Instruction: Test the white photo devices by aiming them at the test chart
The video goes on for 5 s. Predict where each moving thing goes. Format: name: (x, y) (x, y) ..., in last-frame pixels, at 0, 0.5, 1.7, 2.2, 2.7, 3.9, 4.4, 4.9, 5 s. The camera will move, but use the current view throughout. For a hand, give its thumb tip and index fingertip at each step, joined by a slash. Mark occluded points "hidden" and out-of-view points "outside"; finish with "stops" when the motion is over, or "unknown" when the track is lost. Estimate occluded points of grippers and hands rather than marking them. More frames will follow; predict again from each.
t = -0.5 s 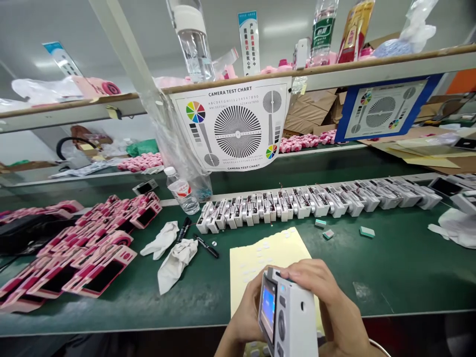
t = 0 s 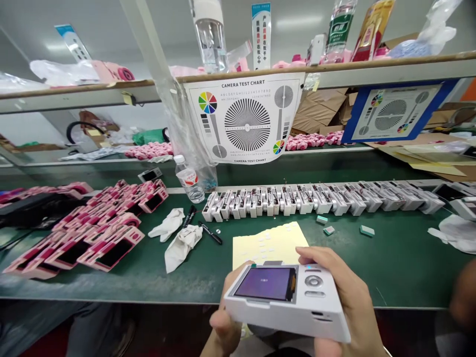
white digital camera: (284, 297) (297, 303) (200, 301) (202, 283) (203, 268) (249, 276) (220, 287) (254, 290) (254, 291)
white wiping cloth: (168, 225) (168, 225) (168, 225) (161, 228) (229, 225) (252, 241) (233, 231) (240, 230) (240, 230)
left hand: (204, 327)/(255, 266) outside/(252, 314) (181, 346)/(206, 302) unknown
right hand: outside/(300, 254) outside/(303, 260) (217, 237)/(214, 232) (154, 230)/(157, 223) (226, 221)/(224, 225) (249, 247)/(252, 250) (241, 249)/(235, 237) (284, 282)/(272, 252) (283, 281)/(273, 252)

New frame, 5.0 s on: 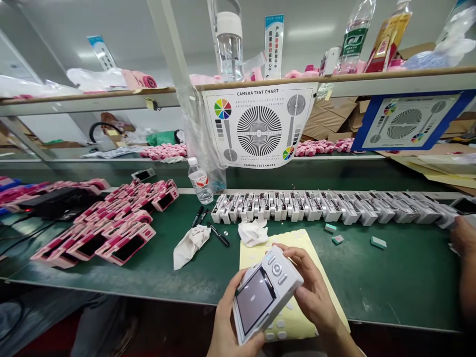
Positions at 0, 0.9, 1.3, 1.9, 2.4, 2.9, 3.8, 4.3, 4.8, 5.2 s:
white digital camera: (266, 294) (269, 282) (291, 211) (276, 184) (272, 182) (280, 161) (284, 154) (283, 145) (286, 164) (283, 164)
left hand: (262, 332)/(250, 272) (256, 310)/(263, 257) (266, 253)/(277, 210) (265, 231)/(271, 191) (261, 228)/(268, 189) (268, 212)/(270, 183) (270, 204)/(267, 181) (268, 200)/(258, 172) (278, 183)/(275, 170) (285, 173)/(282, 169)
right hand: (296, 286)/(285, 257) (316, 283)/(286, 260) (338, 225)/(301, 213) (320, 192)/(290, 193) (313, 190)/(287, 190) (302, 195)/(298, 173) (302, 187)/(311, 181) (302, 180)/(299, 183) (249, 249)/(250, 250) (428, 211)/(420, 228)

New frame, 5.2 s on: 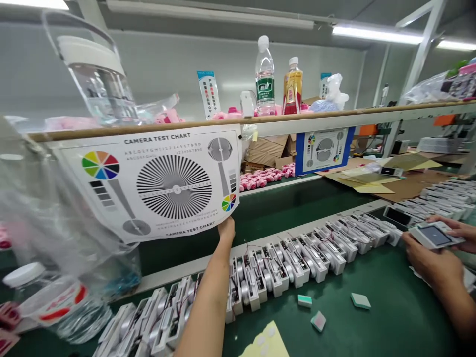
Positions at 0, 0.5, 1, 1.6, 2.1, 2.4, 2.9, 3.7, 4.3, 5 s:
white digital camera: (227, 231) (226, 224) (182, 247) stops
white digital camera: (114, 332) (114, 332) outside outside outside outside outside outside hidden hidden
left hand: (237, 225)/(233, 219) (240, 229)/(236, 225) (128, 343)/(141, 298) outside unknown
right hand: (400, 259)/(401, 280) (386, 274)/(378, 288) outside outside unknown

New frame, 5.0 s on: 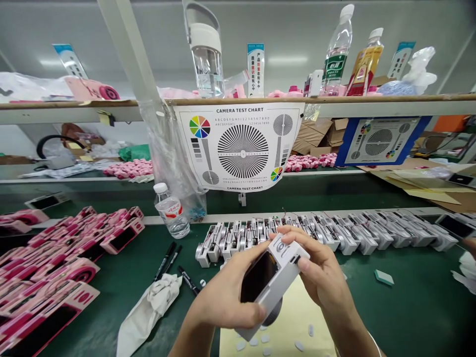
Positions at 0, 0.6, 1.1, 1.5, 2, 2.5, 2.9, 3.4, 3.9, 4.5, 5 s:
white digital camera: (271, 284) (271, 278) (269, 315) (247, 334) (247, 334) (247, 334) (247, 334) (247, 334) (268, 320) outside outside
white wiping cloth: (236, 283) (236, 283) (236, 283) (231, 279) (220, 278) outside outside outside (310, 288) (288, 335) (288, 279)
clear plastic bottle with red label: (172, 211) (172, 211) (172, 211) (172, 211) (156, 209) (52, 356) (122, 325) (81, 286) stops
left hand: (269, 311)/(285, 252) (268, 298)/(280, 243) outside/(268, 292) (189, 243)/(186, 238) (164, 217)/(152, 206) outside/(103, 329) (108, 345)/(107, 306) (102, 286)/(28, 283) (266, 342)/(264, 285) outside/(285, 333) outside/(267, 322)
right hand: (300, 258)/(283, 244) (291, 249)/(279, 237) (256, 272)/(247, 266) (224, 291)/(227, 284) (225, 265)/(224, 263) outside/(169, 341) outside/(176, 353) outside/(335, 338) (310, 296)/(307, 280) (298, 353)/(278, 350) (289, 290)/(280, 290)

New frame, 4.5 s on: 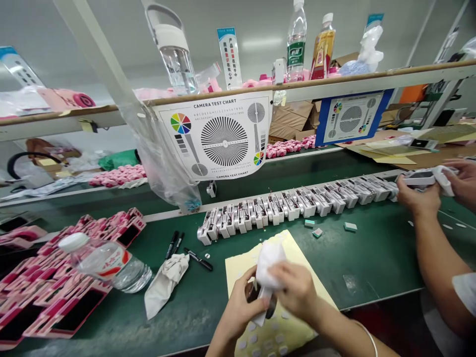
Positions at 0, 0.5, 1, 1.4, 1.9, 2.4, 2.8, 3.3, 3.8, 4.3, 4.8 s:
white digital camera: (262, 296) (250, 287) (248, 289) (243, 298) (236, 286) (237, 283) (240, 278) (243, 300) (243, 254) (247, 209) (245, 201)
white wiping cloth: (270, 266) (268, 232) (262, 244) (283, 231) (246, 285) (230, 315) (230, 314) (271, 237) (261, 225) (261, 225) hidden
left hand: (272, 302)/(270, 268) (257, 299)/(256, 264) (258, 302)/(254, 265) (246, 315)/(255, 270) (235, 311)/(249, 271) (254, 326)/(245, 265) (252, 328)/(246, 264) (251, 350)/(240, 270) (228, 276)/(234, 238) (251, 237)/(233, 196) (248, 239)/(237, 198)
right hand: (276, 273)/(263, 273) (269, 237)/(263, 239) (256, 261)/(252, 259) (279, 226)/(278, 222) (252, 287)/(241, 286) (242, 295)/(236, 306) (235, 298)/(233, 306) (269, 231)/(269, 225) (271, 246)/(257, 239) (282, 195)/(265, 199) (285, 196)/(263, 199)

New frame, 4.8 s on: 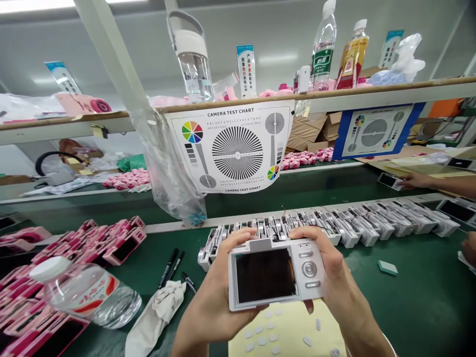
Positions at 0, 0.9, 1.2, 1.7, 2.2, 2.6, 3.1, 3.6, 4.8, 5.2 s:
white digital camera: (275, 273) (273, 269) (273, 276) (274, 289) (285, 296) (292, 300) (285, 313) (287, 316) (295, 316) (289, 309)
left hand: (265, 300)/(253, 238) (270, 290)/(258, 242) (268, 299)/(253, 244) (254, 299)/(242, 253) (226, 283)/(240, 301) (240, 299)/(243, 306) (265, 333)/(236, 288) (254, 324)/(233, 279) (255, 306)/(240, 275) (261, 320)/(241, 266)
right hand: (333, 254)/(289, 240) (320, 233)/(285, 241) (314, 244)/(285, 245) (306, 285)/(296, 257) (327, 301)/(324, 318) (331, 309)/(333, 298) (324, 286)/(298, 238) (328, 301)/(298, 238) (335, 316)/(318, 261) (332, 308)/(313, 250)

